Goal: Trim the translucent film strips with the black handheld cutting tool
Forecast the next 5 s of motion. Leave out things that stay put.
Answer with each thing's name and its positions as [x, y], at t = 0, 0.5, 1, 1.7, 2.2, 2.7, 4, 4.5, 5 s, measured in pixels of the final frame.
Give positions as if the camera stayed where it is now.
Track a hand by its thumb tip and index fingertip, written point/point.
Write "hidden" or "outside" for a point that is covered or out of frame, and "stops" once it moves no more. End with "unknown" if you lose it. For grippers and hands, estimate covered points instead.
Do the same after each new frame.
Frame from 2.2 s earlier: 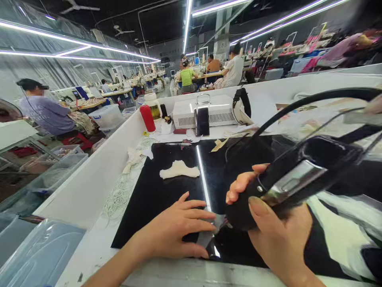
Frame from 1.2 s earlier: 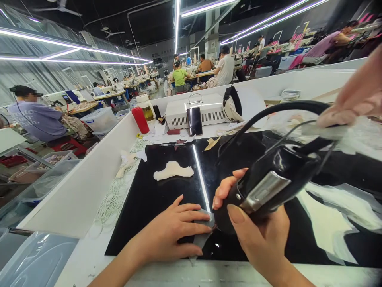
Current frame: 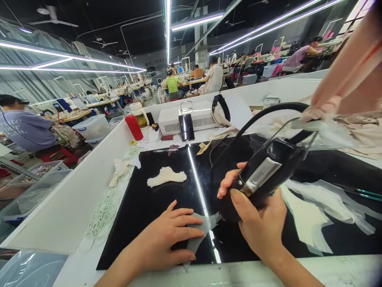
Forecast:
black handheld cutting tool: [258, 177] [260, 175] [269, 173] [262, 163] [290, 156] stops
translucent film piece: [201, 229] [201, 229] [203, 228] [203, 226] [204, 224] [172, 219] [165, 177] hidden hidden
left hand: [192, 260]/[206, 237] [192, 260]/[206, 237] [191, 259]/[206, 238] [193, 226]/[198, 210] [194, 221]/[196, 220] [171, 211]/[173, 202] [159, 177]/[164, 167] [187, 202]/[197, 199] [239, 230]/[247, 235]
right hand: [227, 186]/[239, 175] [225, 185]/[238, 171] [236, 182]/[249, 175] [236, 178]/[243, 164] unknown

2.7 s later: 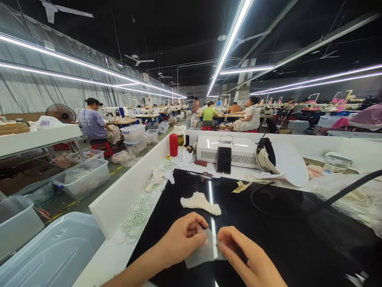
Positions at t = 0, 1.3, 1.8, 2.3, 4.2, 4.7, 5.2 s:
translucent film piece: [205, 250] [199, 200] hidden hidden hidden hidden hidden
left hand: [206, 241]/[207, 231] [191, 197]/[198, 190] [221, 240]/[235, 241] outside unknown
right hand: [220, 241]/[220, 251] [205, 217]/[202, 219] unknown

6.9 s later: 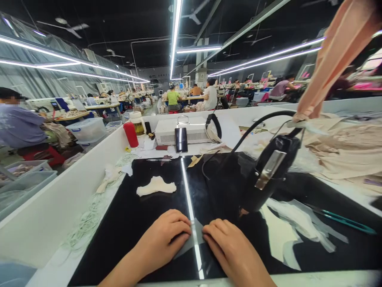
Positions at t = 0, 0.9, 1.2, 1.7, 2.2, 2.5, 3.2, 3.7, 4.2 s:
translucent film piece: [194, 238] [194, 230] [194, 231] [193, 231] [193, 229] [205, 233] [195, 232] stops
translucent film strip: [315, 219] [315, 219] [306, 204] [341, 204] outside outside [355, 252] [261, 258] [216, 258]
left hand: [186, 235]/[193, 240] [181, 236]/[187, 229] [180, 235]/[186, 229] [179, 234]/[186, 229] [176, 231]/[184, 227] [202, 237]/[211, 236] [209, 197]/[214, 201] [218, 229]/[215, 217] [218, 235]/[211, 236]
right hand: [206, 233]/[201, 238] [286, 206]/[280, 204] [303, 196]/[298, 198] [340, 187]/[330, 190] [351, 175]/[343, 178] [345, 184]/[328, 186] [296, 213]/[282, 214] [241, 226]/[236, 233] [213, 239]/[213, 245]

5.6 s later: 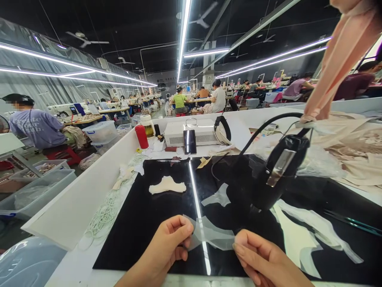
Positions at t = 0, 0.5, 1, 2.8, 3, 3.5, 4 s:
translucent film strip: [210, 235] [213, 234] [210, 254] [204, 245] [202, 235] stops
left hand: [197, 223]/[187, 233] [196, 226]/[187, 230] [208, 248]/[205, 250] [208, 233]/[199, 233] [200, 231]/[196, 220] [196, 232]/[194, 236] [196, 232]/[194, 237]

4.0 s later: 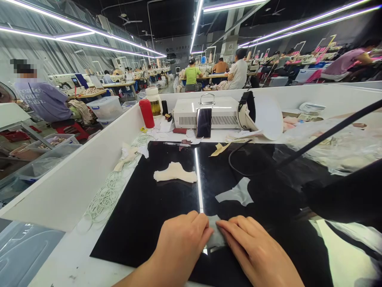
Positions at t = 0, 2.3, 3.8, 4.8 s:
black handheld cutting tool: [352, 199] [376, 178] [287, 177] [264, 178]
translucent film strip: [215, 233] [232, 241] stops
left hand: [205, 227]/[203, 234] [233, 258]/[221, 241] stops
right hand: [228, 232]/[218, 228] [377, 182]/[352, 143] [250, 186]/[255, 167] [238, 184]/[244, 167]

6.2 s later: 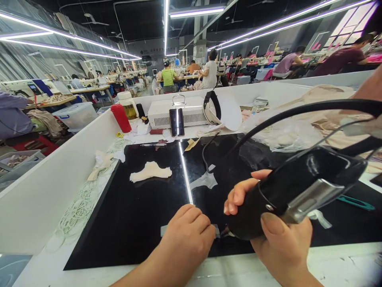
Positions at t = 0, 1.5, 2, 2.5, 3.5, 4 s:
black handheld cutting tool: [294, 194] [297, 186] [278, 186] [283, 193] [201, 182] [186, 181]
translucent film strip: [190, 231] [190, 229] [188, 230] [187, 231] [179, 228] [176, 231]
left hand: [210, 226]/[211, 239] [213, 228]/[212, 241] [213, 229]/[212, 239] [214, 232]/[213, 238] [163, 239]/[166, 232] [165, 238]/[169, 227]
right hand: [258, 208]/[256, 180] [263, 202]/[259, 176] [246, 194]/[248, 175] [250, 203]/[248, 192] [174, 204]/[185, 186] [161, 203]/[174, 176]

